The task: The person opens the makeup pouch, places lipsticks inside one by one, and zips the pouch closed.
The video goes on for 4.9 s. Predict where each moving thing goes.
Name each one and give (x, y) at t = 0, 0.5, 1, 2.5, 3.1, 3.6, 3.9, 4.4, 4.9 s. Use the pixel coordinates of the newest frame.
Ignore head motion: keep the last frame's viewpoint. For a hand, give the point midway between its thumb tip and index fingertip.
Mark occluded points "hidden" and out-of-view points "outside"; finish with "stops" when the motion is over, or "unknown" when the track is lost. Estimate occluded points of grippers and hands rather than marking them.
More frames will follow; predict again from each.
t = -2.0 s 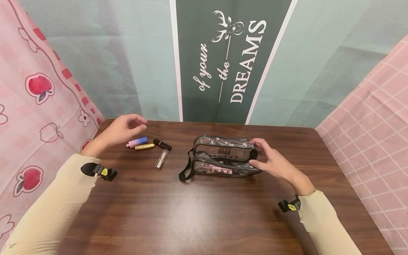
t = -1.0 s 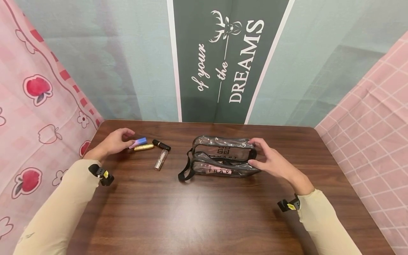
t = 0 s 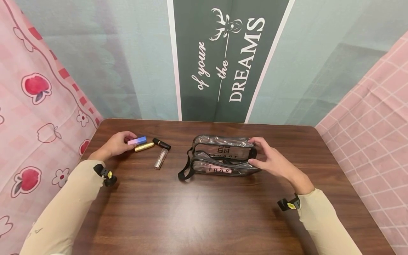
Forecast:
pink and blue gradient lipstick: (136, 141) (137, 140) (136, 140) (142, 128) (157, 128) (177, 132) (195, 139) (215, 145) (216, 146)
left hand: (137, 143) (137, 144) (137, 143) (142, 129) (158, 130) (178, 135) (196, 141) (217, 146) (218, 147)

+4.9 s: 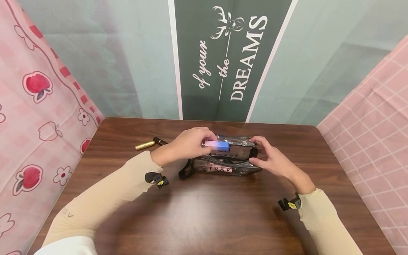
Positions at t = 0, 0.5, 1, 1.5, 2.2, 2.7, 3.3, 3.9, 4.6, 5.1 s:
pink and blue gradient lipstick: (217, 145) (217, 147) (222, 155) stops
left hand: (218, 146) (219, 148) (220, 149) (218, 145) (194, 135) (168, 130) (147, 136) (146, 146) stops

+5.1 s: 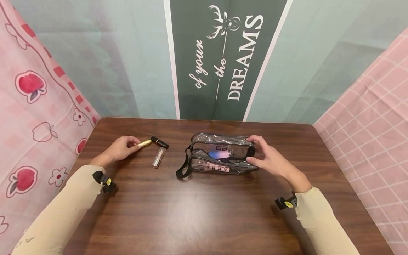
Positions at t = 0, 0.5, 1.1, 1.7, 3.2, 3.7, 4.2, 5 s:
gold lipstick: (143, 144) (142, 143) (142, 139) (139, 131) (161, 124) (174, 127) (187, 133) (213, 143)
left hand: (142, 146) (141, 145) (140, 142) (137, 134) (159, 127) (173, 130) (187, 136) (214, 145)

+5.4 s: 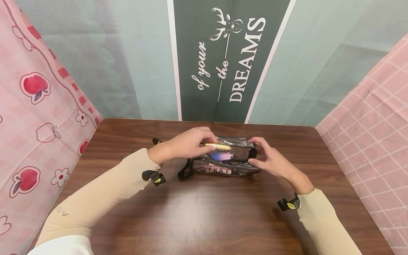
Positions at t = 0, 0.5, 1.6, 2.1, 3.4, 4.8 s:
left hand: (220, 148) (220, 149) (221, 147) (214, 144) (172, 143) (161, 160)

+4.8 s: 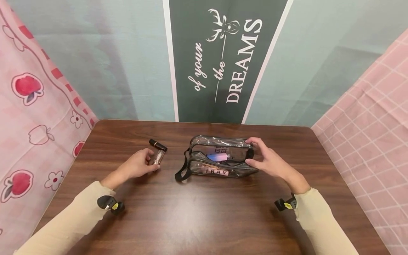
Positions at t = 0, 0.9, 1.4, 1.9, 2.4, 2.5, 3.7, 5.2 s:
clear silver lipstick: (157, 159) (158, 159) (159, 159) (158, 157) (159, 150) (159, 150) (181, 140) (223, 145)
left hand: (158, 162) (157, 165) (156, 165) (155, 163) (155, 156) (156, 156) (178, 146) (221, 146)

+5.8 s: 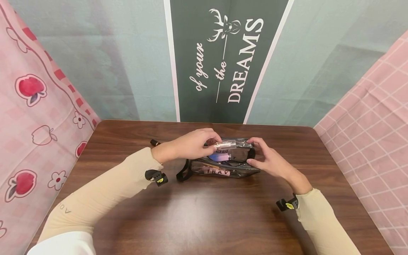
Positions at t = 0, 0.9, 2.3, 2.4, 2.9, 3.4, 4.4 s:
left hand: (222, 147) (222, 145) (175, 133) (172, 132) (164, 140) (160, 144) (161, 148)

